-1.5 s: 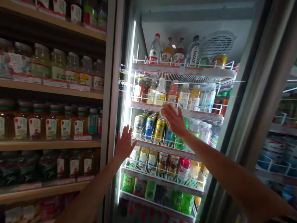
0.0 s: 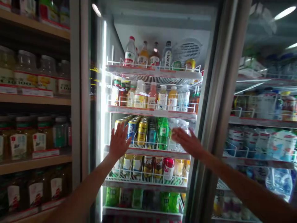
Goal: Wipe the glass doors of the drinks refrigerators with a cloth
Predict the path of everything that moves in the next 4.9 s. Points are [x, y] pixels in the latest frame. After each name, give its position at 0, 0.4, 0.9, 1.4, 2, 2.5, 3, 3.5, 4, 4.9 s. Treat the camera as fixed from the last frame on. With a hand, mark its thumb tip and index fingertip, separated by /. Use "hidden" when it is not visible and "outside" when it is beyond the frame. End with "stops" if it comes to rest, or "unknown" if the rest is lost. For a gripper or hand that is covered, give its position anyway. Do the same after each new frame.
small crumpled wiping cloth: [175, 134] [165, 140] [144, 145] [128, 143] [115, 143] [109, 142] [109, 154] [150, 144] [174, 142] [173, 143]
left hand: [131, 137]/[127, 126] [127, 137]/[126, 125] [118, 139]/[117, 127] [112, 139]/[113, 128] [102, 140]/[103, 129] [92, 138]/[92, 126] [87, 146]/[89, 131] [125, 141]/[127, 129] [158, 138]/[161, 128] [154, 147]/[157, 136]
right hand: [182, 140]/[171, 136] [171, 145]/[162, 140] [149, 150]/[140, 145] [134, 149]/[125, 144] [122, 149]/[112, 146] [114, 148]/[104, 146] [118, 157]/[108, 159] [158, 145]/[148, 144] [180, 146]/[171, 141] [177, 147]/[169, 141]

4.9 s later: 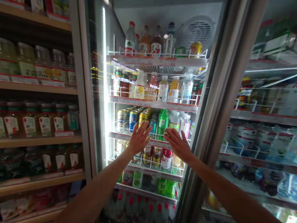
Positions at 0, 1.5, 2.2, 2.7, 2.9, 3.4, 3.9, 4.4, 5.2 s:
small crumpled wiping cloth: [168, 134] [164, 93] [140, 93] [117, 102] [108, 126] [106, 131] [134, 112] [153, 97] [139, 79]
left hand: [149, 136]/[152, 126] [123, 105]/[121, 93] [116, 109]/[114, 98] [101, 117]/[100, 107] [97, 121]/[98, 112] [93, 127]/[94, 116] [111, 121]/[112, 111] [127, 111]/[127, 100] [124, 83]/[122, 73]
right hand: [172, 138]/[163, 132] [164, 102]/[161, 90] [142, 103]/[137, 91] [122, 111]/[114, 103] [112, 132]/[105, 128] [112, 136]/[104, 133] [139, 119]/[130, 113] [157, 106]/[150, 98] [145, 85]/[138, 77]

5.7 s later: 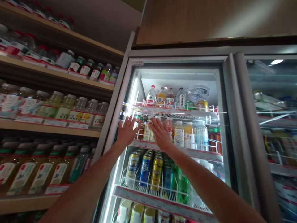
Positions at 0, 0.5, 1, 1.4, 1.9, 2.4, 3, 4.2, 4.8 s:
small crumpled wiping cloth: [151, 124] [133, 127] [124, 138] [164, 128] [177, 144] [190, 171] [201, 169] [155, 205] [149, 208]
left hand: [137, 127]/[136, 119] [123, 130]/[122, 121] [119, 133]/[119, 122] [138, 137]/[138, 125] [158, 150]/[158, 137] [171, 172]/[173, 158] [166, 188]/[169, 172] [131, 198]/[135, 180] [129, 198]/[134, 180]
right hand: [156, 130]/[149, 122] [137, 133]/[131, 128] [130, 142]/[122, 139] [167, 136]/[161, 128] [182, 153]/[173, 144] [198, 178]/[187, 171] [208, 182]/[197, 171] [163, 212]/[151, 204] [159, 215]/[147, 208]

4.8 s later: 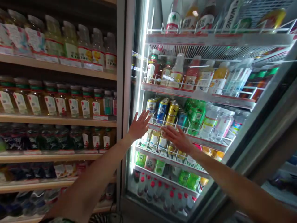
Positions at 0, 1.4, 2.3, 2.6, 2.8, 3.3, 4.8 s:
small crumpled wiping cloth: [164, 131] [204, 111] [150, 103] [141, 119] [159, 111] [209, 100] [178, 126]
left hand: [149, 125]/[152, 115] [163, 121]/[166, 111] [133, 119]/[137, 109] [128, 122]/[131, 110] [133, 121]/[137, 110] [174, 124]/[180, 113] [161, 126]/[165, 117]
right hand: [171, 136]/[163, 131] [207, 121]/[199, 112] [154, 111]/[147, 105] [147, 126]/[139, 122] [163, 119]/[156, 113] [207, 114]/[205, 102] [182, 130]/[175, 123]

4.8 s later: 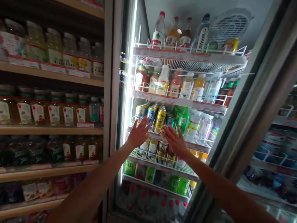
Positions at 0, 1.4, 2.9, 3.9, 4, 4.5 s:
small crumpled wiping cloth: [164, 132] [127, 123] [211, 102] [203, 120] [190, 130] [168, 124]
left hand: [148, 133]/[152, 123] [113, 124]/[114, 113] [168, 115]/[171, 103] [154, 123]/[157, 110] [153, 125]/[155, 113] [142, 123]/[144, 112]
right hand: [168, 136]/[161, 129] [132, 128]/[125, 125] [207, 113]/[205, 103] [202, 129]/[199, 119] [194, 135]/[186, 128] [171, 131]/[164, 124]

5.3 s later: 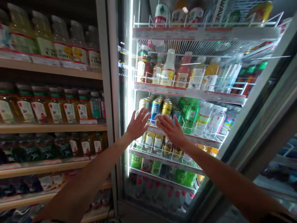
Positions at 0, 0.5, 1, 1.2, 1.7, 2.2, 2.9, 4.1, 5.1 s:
small crumpled wiping cloth: [159, 120] [205, 96] [240, 104] [217, 129] [189, 103] [161, 85] [128, 106] [182, 57] [239, 32]
left hand: [149, 124]/[152, 113] [160, 121]/[163, 109] [187, 124]/[195, 112] [188, 127]/[195, 116] [156, 116]/[158, 104] [137, 111]/[137, 100] [122, 105]/[120, 93] [146, 71]/[143, 56] [158, 76]/[157, 59]
right hand: [164, 127]/[156, 120] [198, 114]/[200, 101] [228, 120]/[237, 107] [219, 135]/[218, 125] [190, 114]/[185, 103] [163, 101]/[157, 90] [134, 110]/[125, 106] [184, 71]/[179, 58] [218, 55]/[224, 36]

